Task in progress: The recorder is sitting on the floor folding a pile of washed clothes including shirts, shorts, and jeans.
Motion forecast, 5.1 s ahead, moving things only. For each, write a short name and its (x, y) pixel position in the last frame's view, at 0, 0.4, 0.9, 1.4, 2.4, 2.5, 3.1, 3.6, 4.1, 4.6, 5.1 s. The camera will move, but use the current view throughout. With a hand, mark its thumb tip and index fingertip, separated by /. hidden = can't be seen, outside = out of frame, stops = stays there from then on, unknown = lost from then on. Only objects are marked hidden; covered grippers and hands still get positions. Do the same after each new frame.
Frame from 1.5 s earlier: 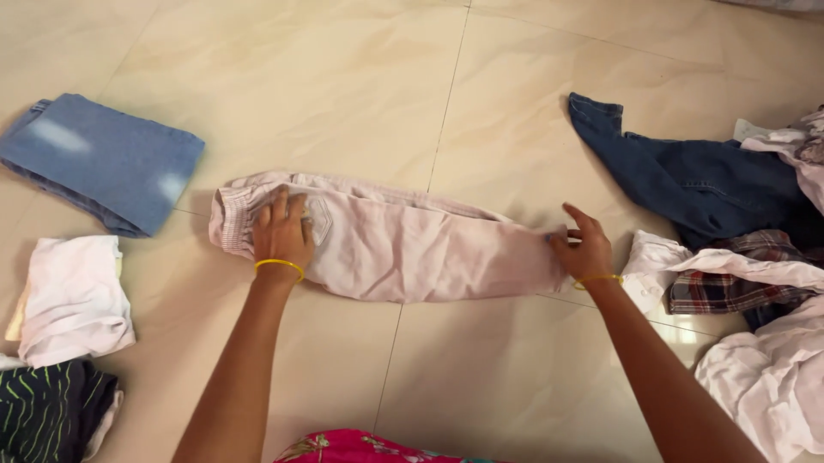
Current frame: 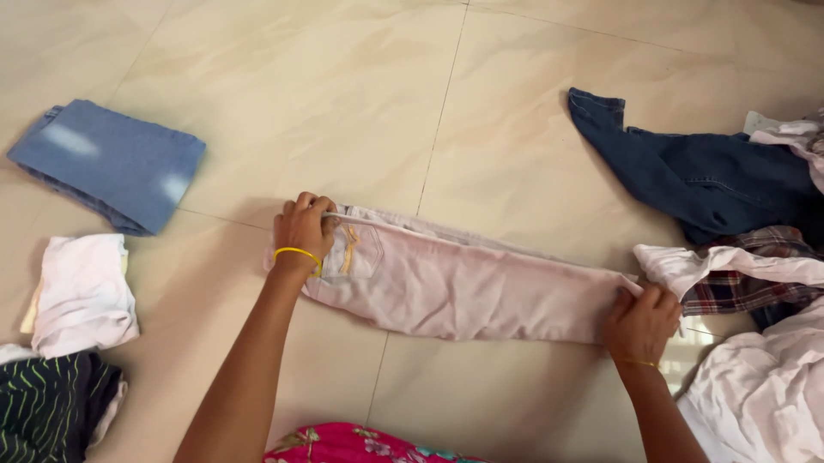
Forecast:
light pink pants: (453, 283) (448, 267) (436, 264) (429, 259) (385, 252) (385, 252) (355, 235) (339, 247) (172, 159) (135, 189) (130, 187)
left hand: (334, 221)/(329, 212) (356, 211)/(344, 191) (400, 251)/(393, 216) (450, 301)/(416, 255) (469, 333)/(469, 309) (450, 310)/(436, 250) (383, 261)/(381, 257) (325, 256)/(277, 288) (160, 159)/(118, 141) (181, 171)/(140, 157) (159, 197)/(200, 201)
right hand: (619, 290)/(639, 287) (607, 274)/(630, 270) (553, 273)/(573, 244) (596, 282)/(653, 287) (519, 254)/(516, 242) (528, 258)/(535, 252) (321, 218)/(341, 185) (439, 314)/(472, 280) (439, 317)/(473, 286) stops

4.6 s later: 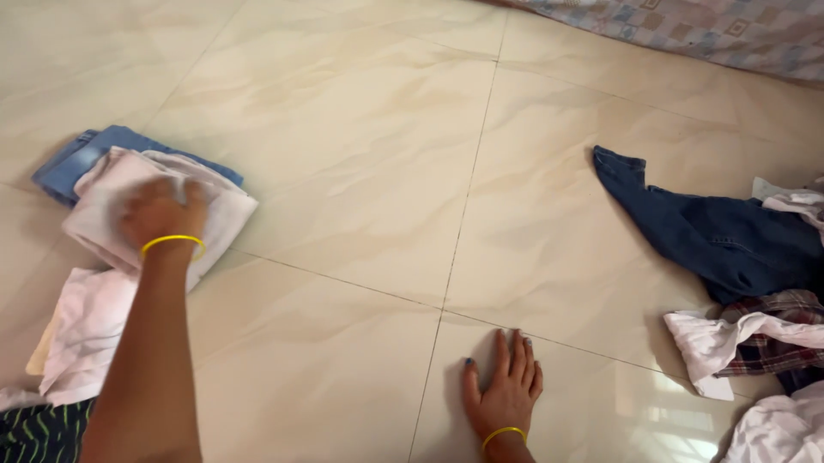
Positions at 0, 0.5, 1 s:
light pink pants: (161, 212) (159, 212) (141, 209)
left hand: (210, 197)/(168, 180) (189, 224)/(226, 228) (120, 218)/(126, 219)

